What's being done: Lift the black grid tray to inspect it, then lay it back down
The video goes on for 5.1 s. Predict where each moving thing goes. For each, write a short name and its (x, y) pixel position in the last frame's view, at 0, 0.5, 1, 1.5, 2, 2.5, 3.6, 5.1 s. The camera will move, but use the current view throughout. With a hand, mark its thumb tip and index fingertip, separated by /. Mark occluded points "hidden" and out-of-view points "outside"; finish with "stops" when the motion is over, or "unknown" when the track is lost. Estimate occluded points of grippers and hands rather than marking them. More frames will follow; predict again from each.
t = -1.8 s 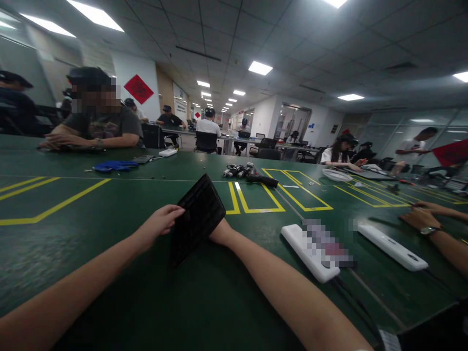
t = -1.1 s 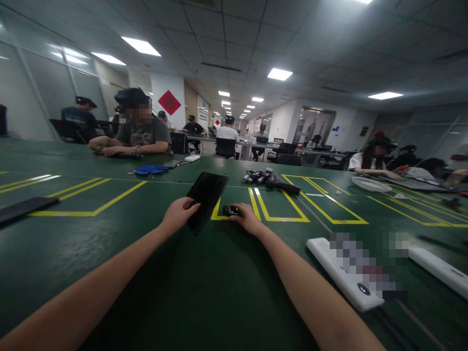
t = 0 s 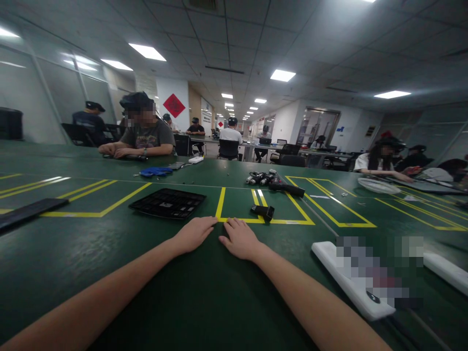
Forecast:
black grid tray: (168, 203) (168, 203) (169, 204) (218, 207) (228, 216) (232, 222) stops
small black plastic bracket: (262, 212) (255, 211) (255, 211) (243, 213) hidden hidden hidden hidden
left hand: (214, 229)/(220, 221) (207, 220)/(204, 222) (175, 205)/(162, 209) (209, 212)/(204, 211) (222, 224)/(219, 219) (195, 221)/(196, 213) (217, 220)/(215, 223) (218, 222)/(217, 225)
right hand: (220, 237)/(222, 225) (256, 216)/(257, 206) (256, 216)/(257, 207) (242, 220)/(241, 209) (232, 230)/(227, 219) (230, 231)/(223, 217) stops

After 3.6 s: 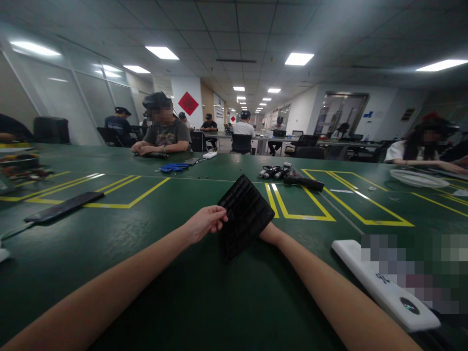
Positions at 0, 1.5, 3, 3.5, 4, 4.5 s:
black grid tray: (244, 214) (243, 215) (244, 215) (222, 192) (176, 195) (172, 196)
small black plastic bracket: hidden hidden hidden (256, 199) (284, 203) (291, 207)
left hand: (228, 213)/(226, 216) (230, 215)/(228, 217) (231, 216)/(228, 210) (213, 199)/(208, 197) (181, 191)/(171, 196) (218, 211)/(228, 205)
right hand: (243, 222)/(235, 209) (242, 222)/(235, 210) (242, 222)/(235, 208) (257, 206)/(255, 196) (282, 203)/(286, 195) (241, 219)/(246, 209)

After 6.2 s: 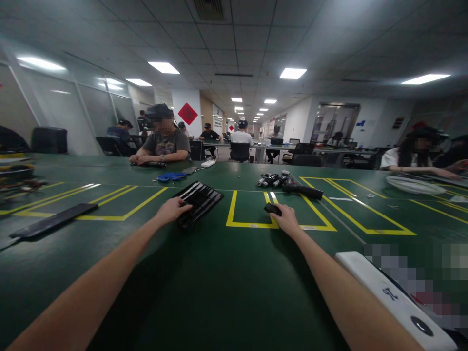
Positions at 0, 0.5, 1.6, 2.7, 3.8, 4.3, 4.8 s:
black grid tray: (197, 202) (239, 214) (243, 220) (244, 221) (244, 220) (162, 202) (159, 204)
small black plastic bracket: (273, 210) hidden hidden hidden hidden (286, 210) (298, 217)
left hand: (193, 207)/(186, 208) (235, 220)/(233, 214) (230, 222)/(231, 220) (235, 216)/(232, 220) (236, 229)/(235, 219) (170, 203)/(155, 209) unknown
right hand: (271, 214)/(272, 206) (244, 228)/(241, 215) (244, 228)/(235, 222) (245, 228)/(237, 222) (244, 230)/(236, 224) (286, 213)/(290, 209) (264, 214)/(269, 202)

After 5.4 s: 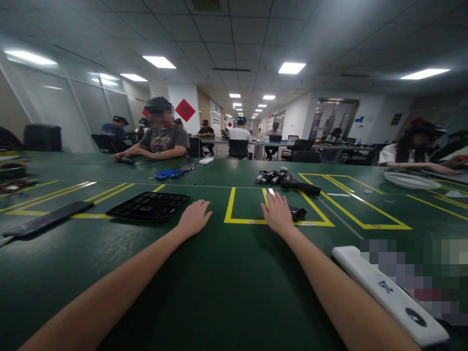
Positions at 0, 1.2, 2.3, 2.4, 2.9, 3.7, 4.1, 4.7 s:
black grid tray: (150, 206) hidden (244, 218) stops
small black plastic bracket: (296, 214) (283, 208) hidden hidden hidden hidden hidden hidden
right hand: (262, 205)/(266, 195) (282, 211)/(284, 206) (243, 225)/(239, 208) (243, 226)/(238, 209) (242, 225)/(235, 214) (242, 225)/(234, 216) (243, 226)/(235, 217) (241, 224)/(234, 211)

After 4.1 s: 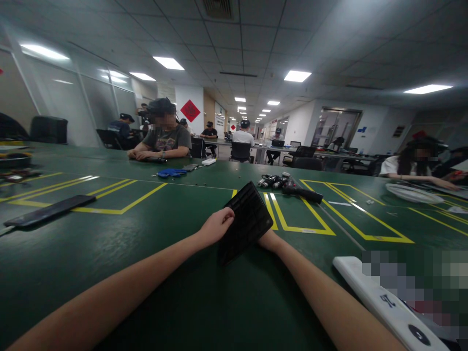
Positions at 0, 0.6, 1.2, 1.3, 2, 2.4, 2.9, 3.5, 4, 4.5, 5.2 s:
black grid tray: (245, 220) (246, 219) (246, 220) (246, 220) (164, 198) (145, 204) (149, 205) (149, 205) (153, 203) (179, 202) (238, 223)
small black plastic bracket: hidden hidden hidden hidden (291, 212) (304, 218) (304, 218) (290, 213) (290, 213) (279, 211) hidden
left hand: (234, 219)/(234, 221) (235, 218)/(234, 217) (237, 225)/(234, 216) (237, 228)/(235, 217) (171, 200)/(157, 204) (169, 197)/(171, 191) (205, 212)/(210, 206) (202, 213)/(198, 214) (159, 193)/(153, 197) (182, 204)/(171, 207) (233, 226)/(234, 219)
right hand: (246, 228)/(239, 219) (245, 226)/(239, 214) (244, 226)/(239, 214) (244, 229)/(239, 218) (290, 215)/(293, 211) (280, 212)/(285, 200) (243, 228)/(244, 218) (290, 218)/(295, 215) (290, 217)/(294, 214) (277, 216)/(280, 207) (242, 236)/(238, 221)

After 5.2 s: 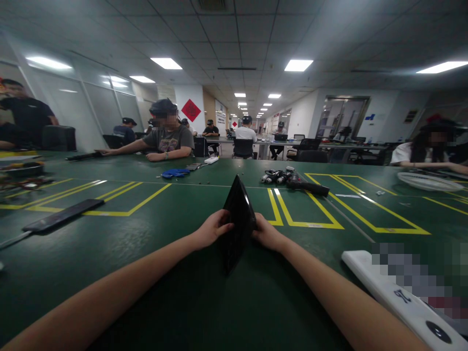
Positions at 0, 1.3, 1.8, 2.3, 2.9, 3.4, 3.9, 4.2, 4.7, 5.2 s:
black grid tray: (238, 221) (244, 225) (245, 224) (244, 224) (244, 224) (243, 225) (243, 225) (243, 225) (220, 200) (162, 203)
left hand: (234, 225)/(235, 217) (231, 223)/(228, 224) (234, 216)/(228, 224) (232, 221)/(228, 226) (232, 218)/(224, 228) (230, 222)/(228, 224) (225, 219)/(225, 217) (229, 223)/(228, 217) (209, 207)/(204, 204) (166, 195)/(162, 200)
right hand: (244, 234)/(239, 218) (243, 230)/(233, 226) (242, 231)/(234, 224) (243, 230)/(234, 225) (242, 229)/(233, 221) stops

